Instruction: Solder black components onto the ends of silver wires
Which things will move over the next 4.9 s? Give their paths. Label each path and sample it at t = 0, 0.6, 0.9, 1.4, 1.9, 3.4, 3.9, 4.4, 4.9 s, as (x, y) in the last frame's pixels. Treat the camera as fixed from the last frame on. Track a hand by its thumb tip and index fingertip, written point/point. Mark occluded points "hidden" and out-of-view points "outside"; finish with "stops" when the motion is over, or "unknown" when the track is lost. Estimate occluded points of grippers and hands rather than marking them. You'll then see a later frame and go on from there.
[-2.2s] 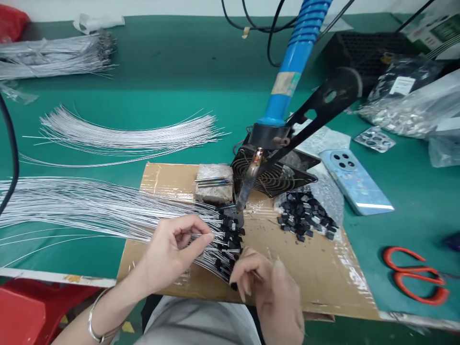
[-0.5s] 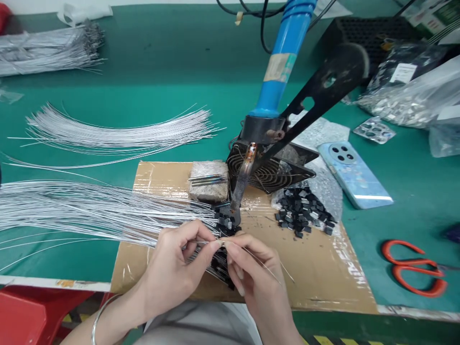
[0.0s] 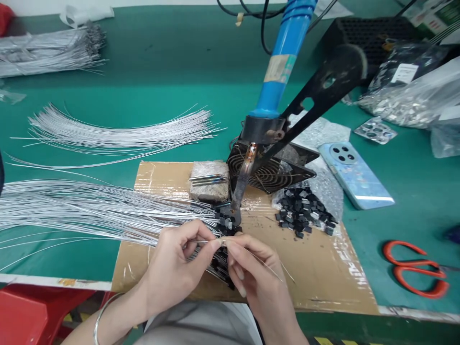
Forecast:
thin solder wire: (263, 264) (262, 266) (261, 266) (264, 272) (265, 269) (265, 271) (333, 277) (328, 272) (329, 281)
left hand: (217, 239)/(213, 253) (215, 238)/(215, 255) (216, 237)/(215, 253) (213, 237)/(216, 252) (222, 239)/(221, 250) (214, 241)/(217, 254) (211, 233)/(216, 236) stops
right hand: (230, 241)/(222, 247) (229, 240)/(222, 251) (231, 240)/(222, 244) (226, 244)/(220, 244) (228, 244)/(223, 246) (230, 246)/(223, 249) (286, 223)/(289, 222) (293, 225)/(291, 228) (280, 233)/(278, 231)

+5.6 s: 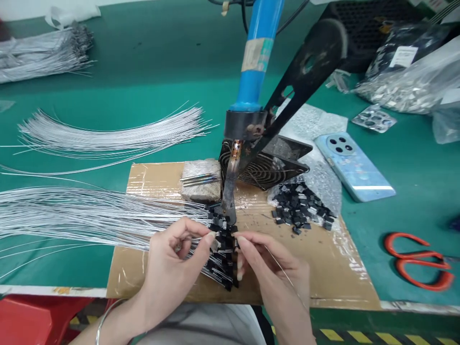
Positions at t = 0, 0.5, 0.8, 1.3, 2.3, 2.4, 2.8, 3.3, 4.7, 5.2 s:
thin solder wire: (283, 272) (278, 273) (276, 273) (275, 285) (268, 268) (270, 266) (273, 263) (275, 264) stops
few silver wires: (195, 239) (199, 241) (200, 241) (199, 241) (199, 222) (199, 220) stops
small black component: (233, 231) (225, 238) (224, 239) (223, 240) (221, 220) (221, 218) (223, 212) stops
left hand: (209, 234)/(209, 243) (215, 239)/(216, 251) (216, 240)/(216, 251) (218, 238)/(217, 248) (216, 219)/(216, 227) (215, 217)/(215, 224) (216, 213)/(217, 220) stops
right hand: (240, 237)/(236, 239) (231, 237)/(227, 236) (230, 238)/(225, 236) (248, 237)/(228, 229) (241, 235)/(246, 251) (241, 233)/(247, 249) (242, 227)/(248, 244) (242, 230)/(248, 246) (240, 228)/(246, 244) (240, 227)/(245, 243)

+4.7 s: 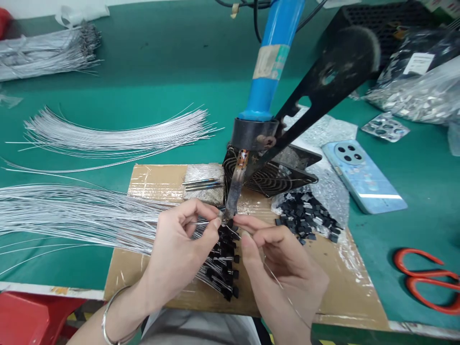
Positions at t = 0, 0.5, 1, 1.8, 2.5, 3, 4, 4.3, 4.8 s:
thin solder wire: (277, 281) (277, 281) (276, 285) (272, 285) (271, 285) (269, 284) (265, 284) stops
right hand: (243, 236)/(248, 254) (242, 236)/(247, 253) (241, 237)/(247, 254) (240, 236)/(244, 252) (240, 237)/(243, 251) (238, 238)/(240, 251) stops

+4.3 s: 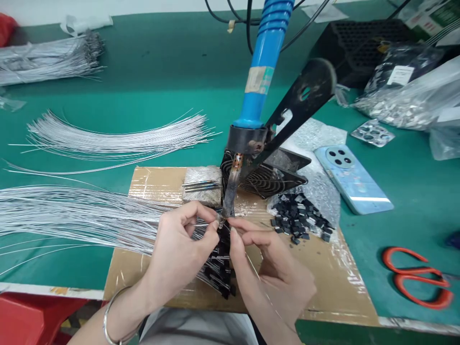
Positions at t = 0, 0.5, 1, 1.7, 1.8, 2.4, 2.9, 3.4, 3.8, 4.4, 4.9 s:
thin solder wire: (259, 279) (257, 279) (257, 279) (257, 279) (257, 279) (257, 277) (257, 277) (268, 268) (333, 259) (331, 253) (328, 254)
few silver wires: (201, 224) (200, 224) (201, 224) (201, 225) (201, 225) (201, 226) (201, 227) (199, 229) (188, 230) hidden hidden
small black component: (221, 222) (221, 222) (221, 223) (221, 224) (221, 224) (221, 224) (221, 225) (219, 228) (209, 228) hidden hidden
left hand: (215, 224)/(217, 228) (216, 224)/(217, 230) (217, 223)/(217, 229) (215, 225)/(217, 230) (216, 225)/(218, 230) (217, 224)/(218, 230) (216, 226)/(217, 232) (215, 227)/(213, 235) (203, 227)/(204, 236) (146, 163)/(153, 169) (135, 146)/(137, 149)
right hand: (231, 237)/(235, 246) (232, 238)/(235, 245) (232, 236)/(234, 243) (232, 236)/(235, 243) (233, 236)/(234, 244) (232, 235)/(234, 241) (233, 235)/(233, 242) (247, 234)/(249, 238) (385, 254)/(319, 232) (375, 250)/(330, 242) (348, 241)/(328, 247)

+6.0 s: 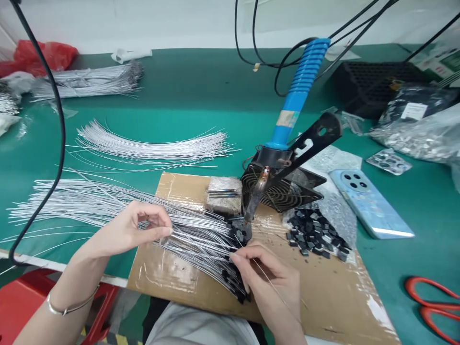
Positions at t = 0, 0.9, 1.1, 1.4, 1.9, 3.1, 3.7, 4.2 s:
thin solder wire: (270, 281) (274, 281) (293, 289) (296, 290) (285, 279) (286, 277) (286, 276) (288, 280)
few silver wires: (172, 233) (216, 251) (213, 247) (214, 247) (218, 248) (221, 251) (222, 248) (222, 248)
left hand: (174, 229)/(168, 238) (231, 251)/(228, 264) (233, 246)/(228, 258) (233, 247)/(226, 257) (235, 249)/(230, 259) (237, 250)/(232, 262) (236, 244)/(233, 257) (235, 244)/(233, 257)
right hand: (233, 253)/(234, 267) (242, 254)/(239, 270) (274, 247)/(252, 253) (273, 251)/(251, 255) (248, 253)/(239, 251) (251, 253)/(242, 259) (255, 248)/(241, 248) (250, 249)/(242, 253)

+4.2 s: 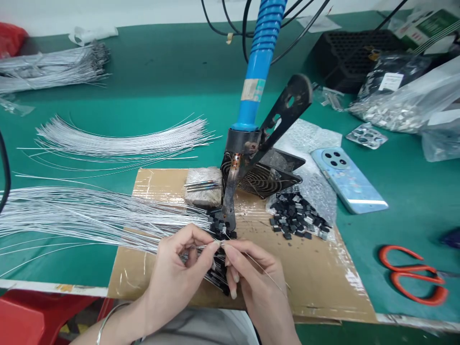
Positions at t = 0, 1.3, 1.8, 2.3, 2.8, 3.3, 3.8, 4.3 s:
thin solder wire: (266, 273) (265, 273) (327, 284) (324, 285) (284, 273) (274, 274) (282, 292) (268, 280)
few silver wires: (201, 246) (203, 248) (200, 242) (199, 242) (200, 245) (201, 246) (202, 245) (202, 235)
small black component: hidden hidden (276, 229) (277, 228) (234, 237) (224, 245) (224, 245) (222, 234)
left hand: (214, 241)/(213, 254) (215, 242)/(216, 257) (213, 239)/(214, 247) (212, 241)/(215, 248) (216, 243)/(217, 250) (217, 245)/(218, 256) (221, 244)/(219, 254) (216, 233)/(216, 243)
right hand: (227, 246)/(222, 249) (231, 247)/(223, 251) (280, 229)/(281, 229) (279, 230)/(284, 233) (237, 238)/(233, 240) (227, 241)/(224, 243) (252, 238)/(229, 231) (246, 250)/(248, 267)

